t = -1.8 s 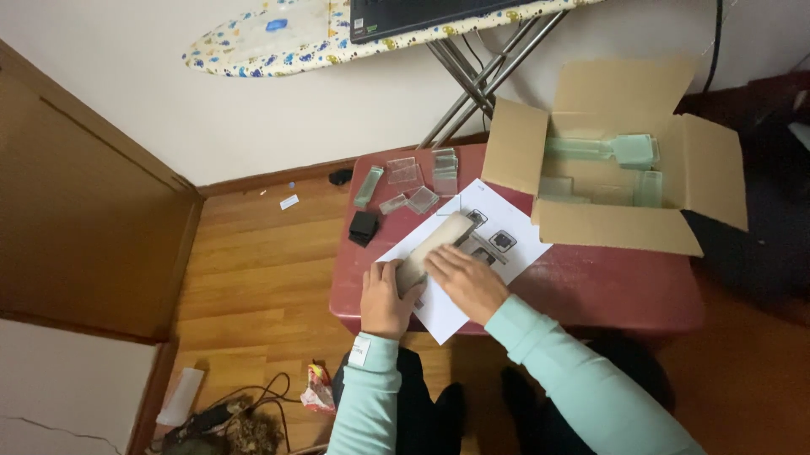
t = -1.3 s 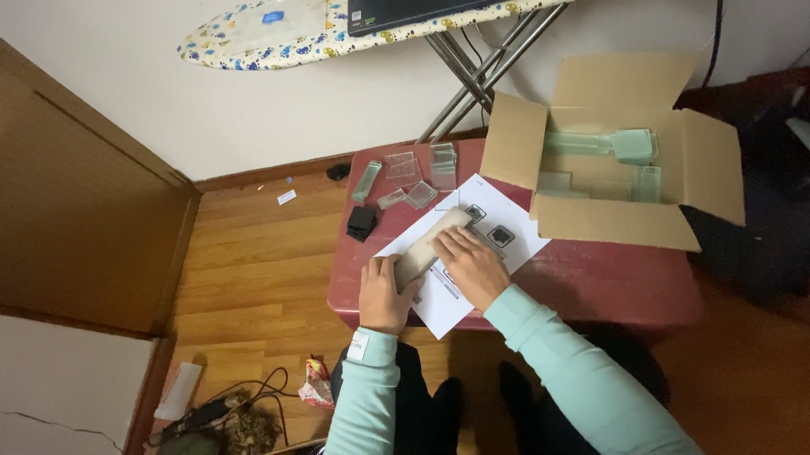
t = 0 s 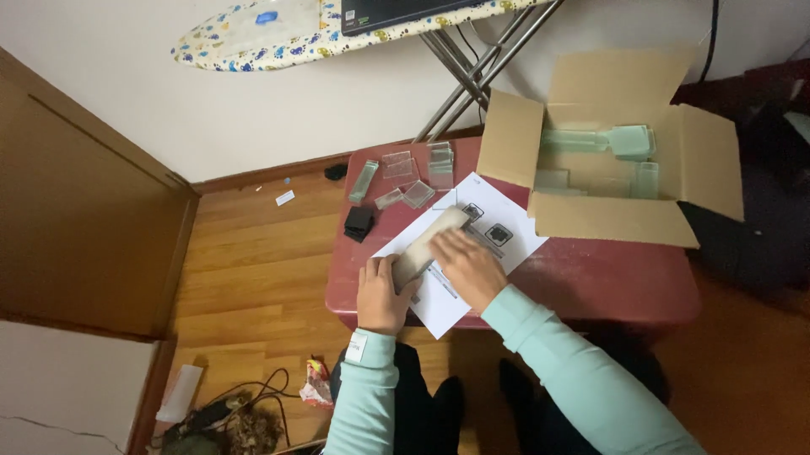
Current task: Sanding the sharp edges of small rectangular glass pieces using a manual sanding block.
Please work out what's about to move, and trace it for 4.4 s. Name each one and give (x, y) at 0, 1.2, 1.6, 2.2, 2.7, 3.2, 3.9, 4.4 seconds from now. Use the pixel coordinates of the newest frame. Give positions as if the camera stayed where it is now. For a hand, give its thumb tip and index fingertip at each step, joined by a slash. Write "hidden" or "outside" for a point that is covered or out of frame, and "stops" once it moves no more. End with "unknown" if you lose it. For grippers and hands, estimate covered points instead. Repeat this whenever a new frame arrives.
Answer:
small clear rectangular glass piece: (443, 241) (474, 219) (486, 214) (468, 232) (445, 253) (440, 253) (430, 259) (441, 248)
right hand: (445, 253)/(428, 239) (481, 210)/(466, 208) (495, 210)/(483, 201) (450, 244)/(453, 216) (442, 257)/(428, 253) (441, 264)/(423, 253) (432, 269)/(415, 259) (437, 258)/(423, 249)

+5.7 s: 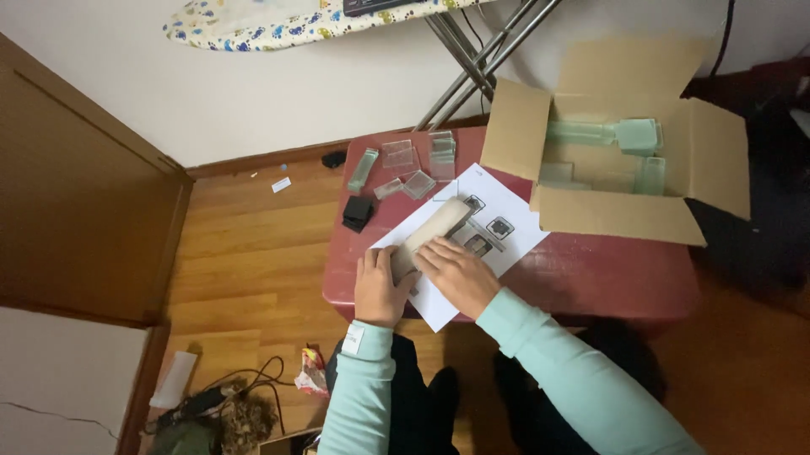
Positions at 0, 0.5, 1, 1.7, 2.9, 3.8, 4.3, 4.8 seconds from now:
small clear rectangular glass piece: (428, 252) (444, 235) (438, 243) (444, 236) (444, 236) (445, 235) (430, 251) (443, 240)
right hand: (428, 264)/(413, 254) (443, 244)/(428, 234) (436, 254)/(420, 245) (441, 248)/(428, 237) (444, 247)/(428, 234) (443, 247)/(430, 235) (430, 266)/(415, 253) (440, 248)/(428, 240)

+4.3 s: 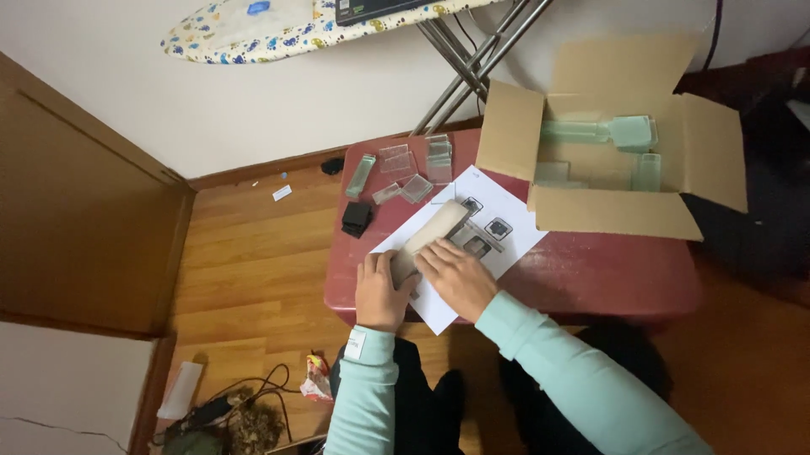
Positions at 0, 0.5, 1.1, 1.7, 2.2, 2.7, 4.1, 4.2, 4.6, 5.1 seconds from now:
small clear rectangular glass piece: (429, 252) (442, 240) (459, 219) (457, 233) (437, 249) (425, 258) (430, 254) (422, 266) (428, 251) (423, 256)
right hand: (429, 267)/(414, 255) (439, 249)/(427, 241) (463, 223)/(456, 209) (455, 224)/(448, 216) (427, 253)/(416, 251) (426, 269)/(413, 261) (428, 264)/(419, 251) (423, 277)/(410, 263) (427, 259)/(422, 249) (423, 268)/(415, 255)

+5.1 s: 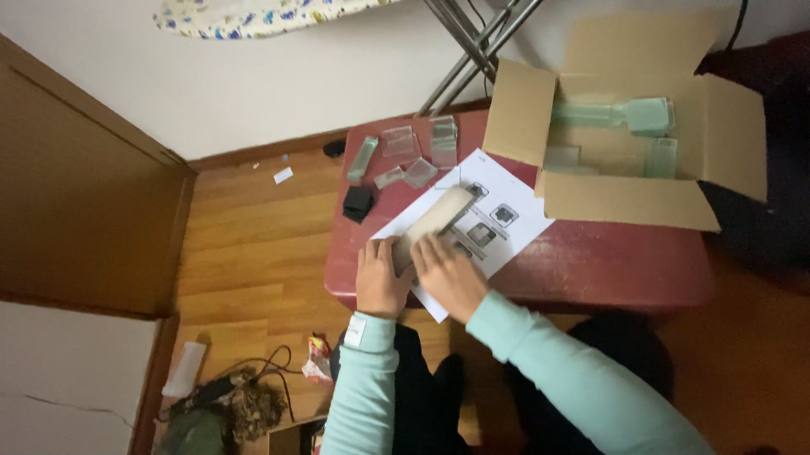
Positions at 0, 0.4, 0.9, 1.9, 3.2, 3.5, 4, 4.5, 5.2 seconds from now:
small clear rectangular glass piece: (424, 245) (436, 229) (421, 249) (475, 209) (445, 246) (461, 249) (520, 288) (673, 102) (670, 109)
left hand: (416, 271)/(397, 240) (415, 270)/(397, 239) (417, 271)/(397, 241) (405, 243)/(412, 237) (424, 244)/(429, 249) (443, 248)/(444, 243) (481, 286)/(485, 257) (476, 290)/(478, 278) (473, 292)/(476, 281)
right hand: (424, 257)/(416, 244) (434, 236)/(426, 224) (423, 255)/(410, 245) (486, 203)/(483, 197) (456, 234)/(451, 232) (461, 263)/(469, 227) (509, 303)/(516, 291) (671, 127)/(667, 92) (696, 97)/(700, 104)

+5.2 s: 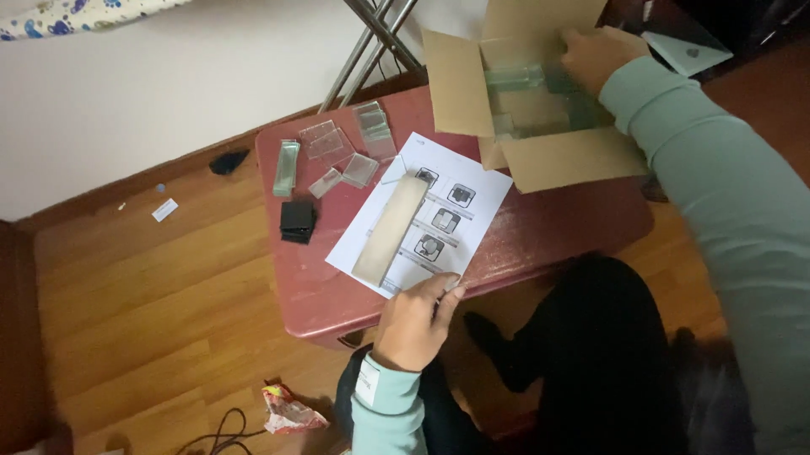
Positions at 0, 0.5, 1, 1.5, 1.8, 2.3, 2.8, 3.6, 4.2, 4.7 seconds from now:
left hand: (457, 293)/(454, 279) (456, 298)/(453, 284) (461, 300)/(458, 289) (457, 296)/(451, 283) (456, 294)/(450, 282) (460, 294)/(456, 283) (434, 324)/(428, 304) outside/(370, 443) unknown
right hand: (585, 52)/(587, 58) (584, 55)/(570, 53) (553, 77)/(565, 46) (554, 75)/(559, 55) (558, 79)/(562, 54) (622, 121)/(640, 73) (597, 404)/(639, 343) (609, 368)/(629, 333) outside (301, 9)/outside

